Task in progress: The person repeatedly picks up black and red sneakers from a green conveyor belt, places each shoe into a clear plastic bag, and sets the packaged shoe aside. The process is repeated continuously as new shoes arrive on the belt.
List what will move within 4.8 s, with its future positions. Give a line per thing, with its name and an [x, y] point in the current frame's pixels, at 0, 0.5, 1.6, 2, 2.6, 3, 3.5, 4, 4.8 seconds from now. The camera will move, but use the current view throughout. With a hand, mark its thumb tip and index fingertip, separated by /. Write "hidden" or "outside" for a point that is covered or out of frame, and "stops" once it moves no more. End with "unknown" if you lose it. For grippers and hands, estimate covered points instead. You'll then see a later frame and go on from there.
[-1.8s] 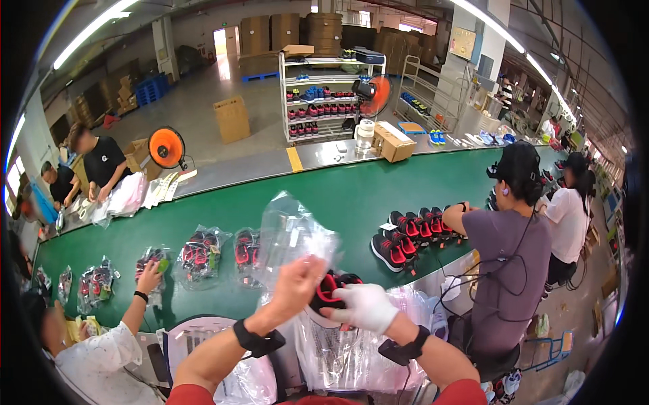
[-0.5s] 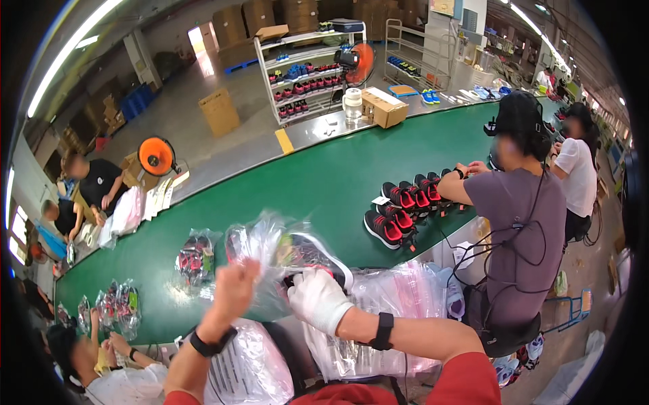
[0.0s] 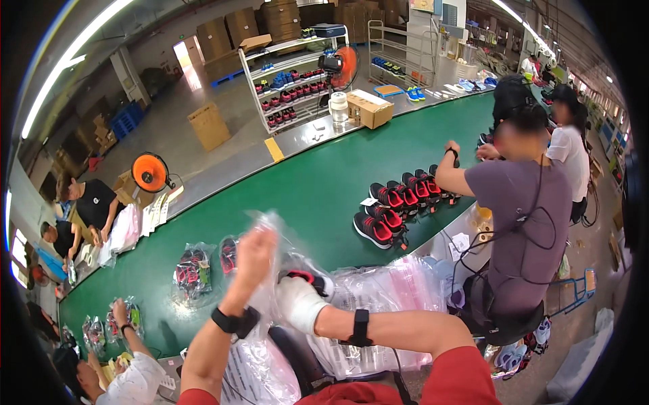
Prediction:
pair of black and red sneakers: [304, 281] [270, 239] [267, 246] stops
pair of black and red sneakers: [379, 225] [379, 225] [379, 225] [379, 225] [358, 236] [355, 229] [342, 258] [310, 321] [318, 310]
clear plastic bag: [279, 263] [263, 252] stops
clear plastic bag: hidden hidden [308, 251] [328, 254] [307, 261] [308, 266] [299, 214] [330, 224] [288, 285]
left hand: [285, 244]/[285, 251] [280, 277]/[276, 280] [286, 244]/[291, 263] [291, 269]/[287, 282] [267, 240]/[269, 251] [267, 246]/[269, 256] [312, 228]/[312, 233] [360, 247]/[358, 245] [295, 322]/[296, 318]
right hand: [279, 304]/[282, 305] [269, 263]/[265, 259] [317, 283]/[309, 272] [316, 305]/[313, 301] [365, 263]/[368, 253] [362, 236]/[364, 236] [372, 268]/[378, 255] [316, 351]/[329, 333] [309, 342]/[318, 332]

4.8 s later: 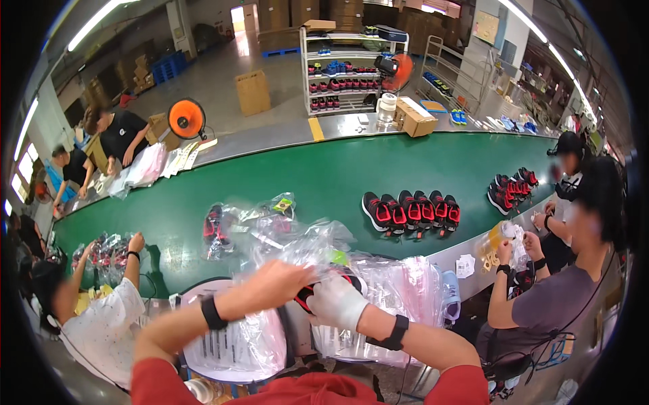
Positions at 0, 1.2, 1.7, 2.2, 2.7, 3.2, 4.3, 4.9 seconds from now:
pair of black and red sneakers: [330, 283] [301, 203] [237, 223] stops
clear plastic bag: [304, 253] [298, 203] [237, 227] stops
clear plastic bag: hidden hidden [309, 263] [315, 233] [291, 256] [306, 283] [236, 298] [278, 314]
left hand: [308, 288]/[310, 284] [286, 230]/[283, 236] [275, 221]/[278, 226] [317, 239]/[317, 248] [261, 239]/[260, 239] [344, 341]/[346, 333] [201, 304]/[203, 306] [297, 357]/[302, 349]
right hand: [312, 313]/[323, 305] [277, 233]/[282, 223] [341, 237]/[348, 238] [314, 266]/[318, 256] [345, 258]/[338, 242] [317, 267]/[313, 254] [288, 236]/[287, 228] [291, 221]/[282, 222]

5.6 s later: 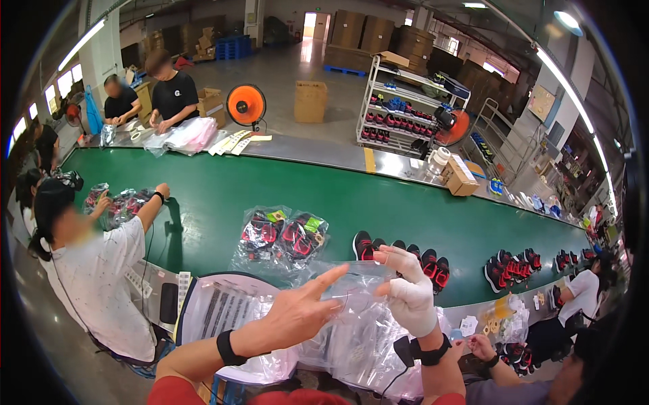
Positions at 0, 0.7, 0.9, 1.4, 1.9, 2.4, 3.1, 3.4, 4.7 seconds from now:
pair of black and red sneakers: [370, 247] [370, 247] [370, 247] [370, 247] [370, 247] [370, 247] [370, 247] [343, 252] [350, 293]
clear plastic bag: [350, 299] [322, 303] [304, 315] [304, 315] [307, 282] [311, 285] [256, 265] [264, 266] [320, 241]
left hand: [329, 315]/[336, 305] [296, 334]/[310, 324] [291, 342]/[304, 333] [295, 327]/[303, 323] [320, 259]/[316, 256] [318, 274]/[319, 277] [251, 226]/[245, 232] [258, 224]/[254, 231] [355, 249]/[356, 245]
right hand: [380, 289]/[386, 288] [388, 296]/[396, 290] [356, 330]/[365, 306] [349, 323]/[345, 312] [349, 313]/[361, 290] [324, 300]/[326, 299] [291, 274]/[288, 264] [348, 252]/[351, 247] [331, 327]/[342, 320]

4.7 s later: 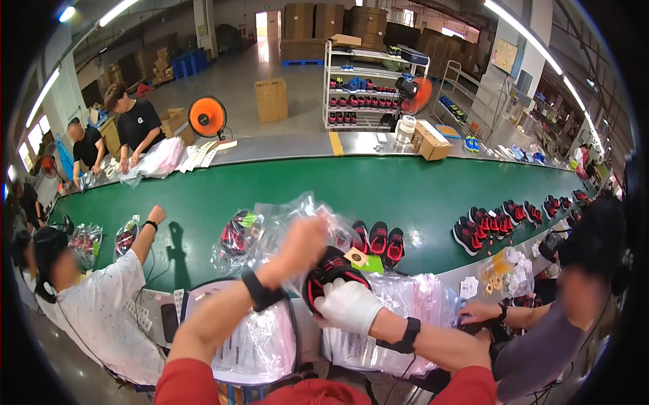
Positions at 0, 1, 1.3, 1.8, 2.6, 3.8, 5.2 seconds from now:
pair of black and red sneakers: [337, 278] [329, 265] [292, 214] [238, 218] stops
pair of black and red sneakers: [353, 239] [353, 239] [353, 239] [353, 239] [353, 239] [356, 218] [350, 281]
clear plastic bag: [299, 233] [315, 254] [285, 224] [237, 217] stops
clear plastic bag: hidden hidden hidden [284, 269] [277, 292] [291, 268] [330, 288]
left hand: [326, 234]/[326, 229] [354, 286]/[353, 283] [283, 238]/[281, 241] [264, 231]/[266, 239] [271, 245]/[268, 254] [264, 248]/[263, 252] [360, 249]/[352, 252]
right hand: [320, 316]/[330, 307] [294, 296]/[295, 296] [268, 234]/[271, 235] [354, 259]/[358, 259] [309, 292]/[306, 283] [378, 216]/[363, 218] [334, 306]/[336, 301]

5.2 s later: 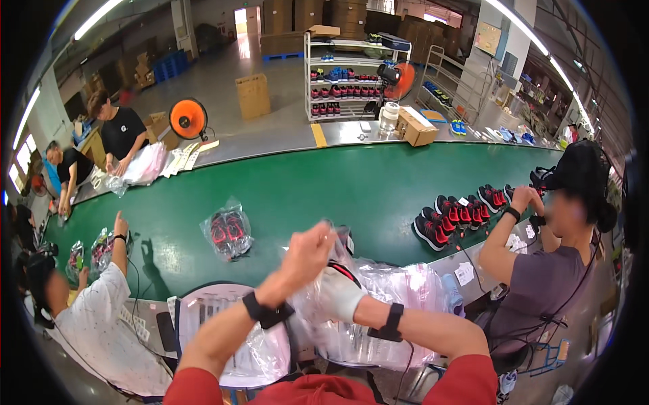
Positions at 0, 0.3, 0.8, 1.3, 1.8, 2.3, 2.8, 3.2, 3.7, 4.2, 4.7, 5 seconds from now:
pair of black and red sneakers: [335, 275] [310, 272] [250, 219] [237, 233] stops
pair of black and red sneakers: [343, 241] [343, 241] [343, 241] [343, 241] [343, 241] [343, 241] [343, 241] [299, 248] [305, 217] [301, 256] [309, 251] [302, 271]
clear plastic bag: [316, 283] [297, 269] [243, 236] [238, 235] stops
clear plastic bag: hidden hidden hidden [266, 271] [272, 261] [285, 273] [222, 254] [218, 267] [236, 261] [249, 236] [285, 245] [289, 261]
left hand: [335, 246]/[328, 249] [359, 302]/[360, 294] [278, 262]/[273, 262] [251, 241]/[255, 241] [260, 245]/[264, 246] [277, 323]/[283, 318] [188, 250]/[190, 250] [192, 278]/[194, 278] [221, 241]/[226, 241] [287, 212]/[286, 214] [312, 283]/[314, 280] [297, 229]/[298, 228]
right hand: [318, 303]/[320, 298] [294, 311]/[288, 306] [241, 234]/[238, 231] [271, 270]/[272, 273] [321, 269]/[319, 255] [279, 255]/[283, 243] [259, 245]/[260, 242] [282, 272]/[295, 268] [355, 215]/[321, 207] [296, 297]/[308, 288] [309, 287]/[315, 279] [281, 302]/[277, 295]

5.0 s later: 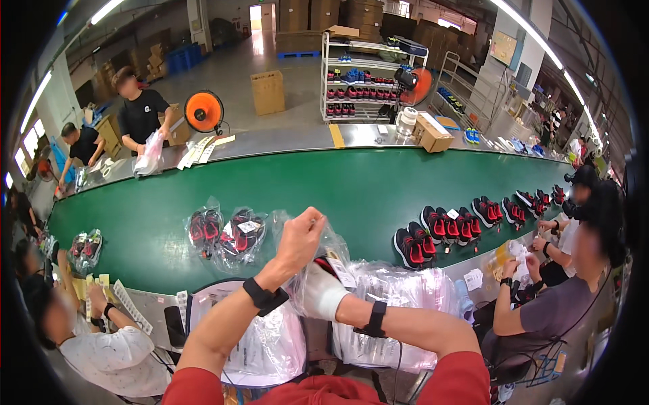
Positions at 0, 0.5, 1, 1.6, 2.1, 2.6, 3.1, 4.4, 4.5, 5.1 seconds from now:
pair of black and red sneakers: [324, 271] [273, 223] [242, 225] stops
pair of black and red sneakers: [414, 245] [414, 245] [414, 245] [414, 245] [414, 245] [395, 254] [381, 254] [375, 260] [359, 276] [268, 306]
clear plastic bag: [314, 261] [271, 233] [241, 230] stops
clear plastic bag: hidden hidden [312, 260] [375, 272] [358, 240] [383, 226] [341, 240] [265, 287] [261, 278] [257, 276]
left hand: [324, 229]/[325, 228] [303, 258]/[304, 251] [295, 227]/[299, 220] [373, 329]/[380, 322] [353, 196]/[351, 199] [362, 192]/[360, 192] [319, 221]/[315, 223] [238, 255]/[241, 257] [245, 251]/[248, 253] [276, 238]/[278, 234]
right hand: [299, 302]/[296, 294] [278, 231]/[281, 225] [341, 258]/[339, 266] [363, 235]/[364, 226] [344, 273]/[343, 270] [400, 277]/[405, 268] [382, 275]/[381, 270] [418, 277]/[410, 273] [408, 288]/[399, 280] [271, 352]/[271, 338]

